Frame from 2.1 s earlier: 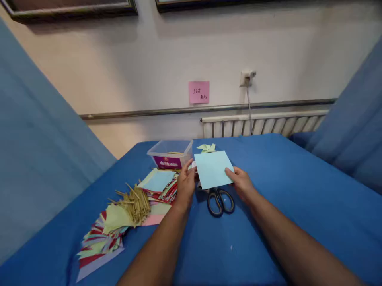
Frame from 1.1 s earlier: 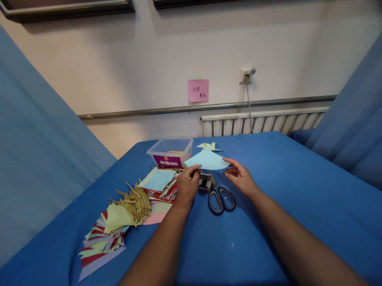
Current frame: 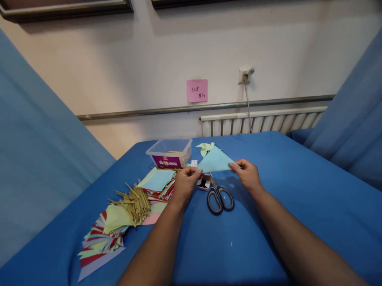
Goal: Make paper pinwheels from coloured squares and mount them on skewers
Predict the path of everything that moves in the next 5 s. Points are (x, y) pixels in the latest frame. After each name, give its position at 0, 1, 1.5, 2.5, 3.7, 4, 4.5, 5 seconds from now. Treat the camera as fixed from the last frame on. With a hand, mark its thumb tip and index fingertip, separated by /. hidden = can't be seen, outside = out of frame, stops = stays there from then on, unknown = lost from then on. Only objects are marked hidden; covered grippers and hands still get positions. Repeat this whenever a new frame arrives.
light blue paper square: (215, 161) (211, 177) stops
left hand: (204, 170)/(200, 174) (208, 174)/(207, 176) stops
right hand: (229, 164)/(233, 169) (223, 175)/(226, 176) stops

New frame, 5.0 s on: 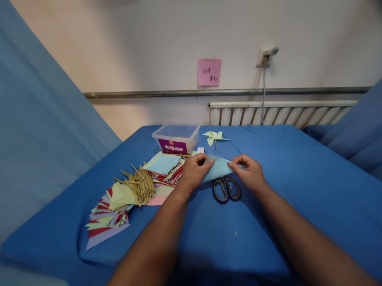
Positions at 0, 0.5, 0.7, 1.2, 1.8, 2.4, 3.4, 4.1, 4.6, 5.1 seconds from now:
light blue paper square: (218, 168) (218, 167) (218, 167) (218, 168) (225, 178) (227, 164) (235, 160) (220, 161) (226, 159) (225, 158)
left hand: (216, 160)/(213, 165) (216, 161)/(214, 165) (216, 161)/(214, 164) (215, 161)/(213, 165) (223, 170)/(222, 176) (223, 172)/(217, 171) (214, 159)/(214, 164) (231, 165)/(227, 159) (214, 158)/(211, 166) (238, 170)/(233, 173)
right hand: (229, 163)/(233, 165) (228, 164)/(229, 163) (229, 164)/(229, 163) (229, 164)/(229, 162) (225, 169)/(225, 171) (242, 156)/(242, 157) (252, 152)/(253, 153) (238, 156)/(237, 158) (242, 153)/(242, 156) (241, 152)/(240, 155)

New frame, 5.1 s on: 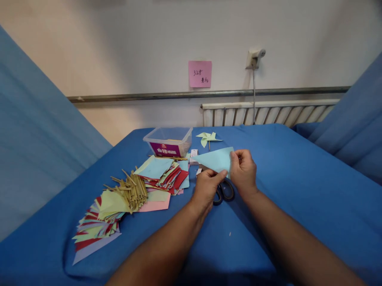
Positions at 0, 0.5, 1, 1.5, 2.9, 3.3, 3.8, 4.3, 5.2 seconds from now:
light blue paper square: (217, 160) (218, 162) (215, 176) (214, 174) (208, 164) (205, 163) (206, 163) (207, 163) (211, 162)
left hand: (230, 172)/(226, 175) (194, 158)/(191, 161) (216, 169)/(212, 170) (211, 166)/(205, 175) (197, 159)/(195, 166) (194, 158)/(190, 166) (194, 157)/(190, 167) (197, 158)/(194, 164) (202, 158)/(198, 168)
right hand: (233, 154)/(233, 157) (233, 154)/(234, 158) (220, 166)/(220, 168) (226, 161)/(227, 156) (226, 162)/(231, 166) (231, 157)/(234, 164) (222, 170)/(219, 164) (228, 157)/(232, 164) (202, 174)/(205, 181)

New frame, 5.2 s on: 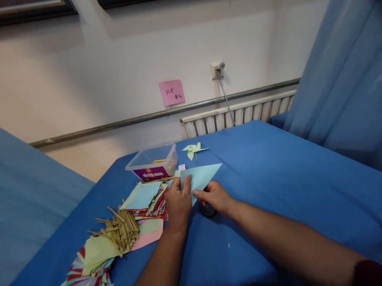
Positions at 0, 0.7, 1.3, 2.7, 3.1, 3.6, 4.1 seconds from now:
left hand: (188, 176)/(187, 187) (185, 176)/(183, 188) (186, 176)/(185, 185) (195, 179)/(192, 184) (179, 176)/(176, 179) (195, 180)/(192, 185) (176, 173)/(182, 178)
right hand: (191, 193)/(197, 199) (212, 166)/(210, 175) (214, 163)/(219, 171) (207, 170)/(216, 178) (208, 169)/(217, 178) (207, 171)/(216, 179) (209, 169)/(219, 177)

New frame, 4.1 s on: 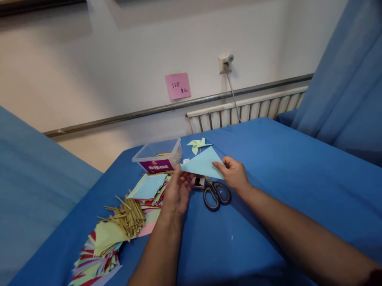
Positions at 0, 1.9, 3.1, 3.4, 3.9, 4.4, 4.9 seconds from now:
light blue paper square: (204, 164) (210, 157) (207, 169) (208, 170) (209, 174) (209, 177) (212, 177)
left hand: (181, 166)/(187, 171) (196, 170)/(200, 169) (199, 170)/(209, 170) (203, 172)/(206, 172) (205, 181)/(203, 176) (207, 178)/(201, 172) (188, 171)/(179, 158)
right hand: (213, 162)/(223, 171) (216, 161)/(217, 164) (215, 164)/(214, 168) (214, 163)/(214, 168) (227, 152)/(213, 164) (214, 173)/(212, 166) (216, 171)/(214, 164)

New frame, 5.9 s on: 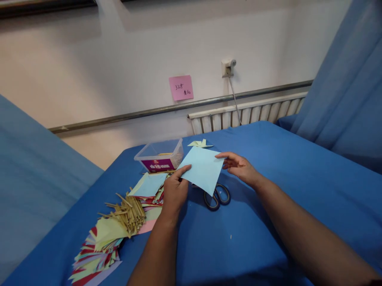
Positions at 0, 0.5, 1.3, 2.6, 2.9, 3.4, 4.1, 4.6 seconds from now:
light blue paper square: (202, 168) (204, 158) (201, 164) (206, 176) (206, 177) (206, 178) (205, 181) (206, 184)
left hand: (189, 180)/(191, 166) (193, 171)/(193, 175) (199, 176)/(192, 167) (202, 175)/(199, 183) (201, 175)/(199, 185) (201, 174)/(197, 188) (200, 175)/(199, 183) (199, 174)/(198, 182)
right hand: (226, 171)/(216, 158) (223, 160)/(223, 163) (221, 166)/(224, 166) (209, 174)/(211, 178) (212, 172)/(211, 175) (212, 172)/(215, 177) (206, 183)/(210, 187) (209, 179)/(211, 187)

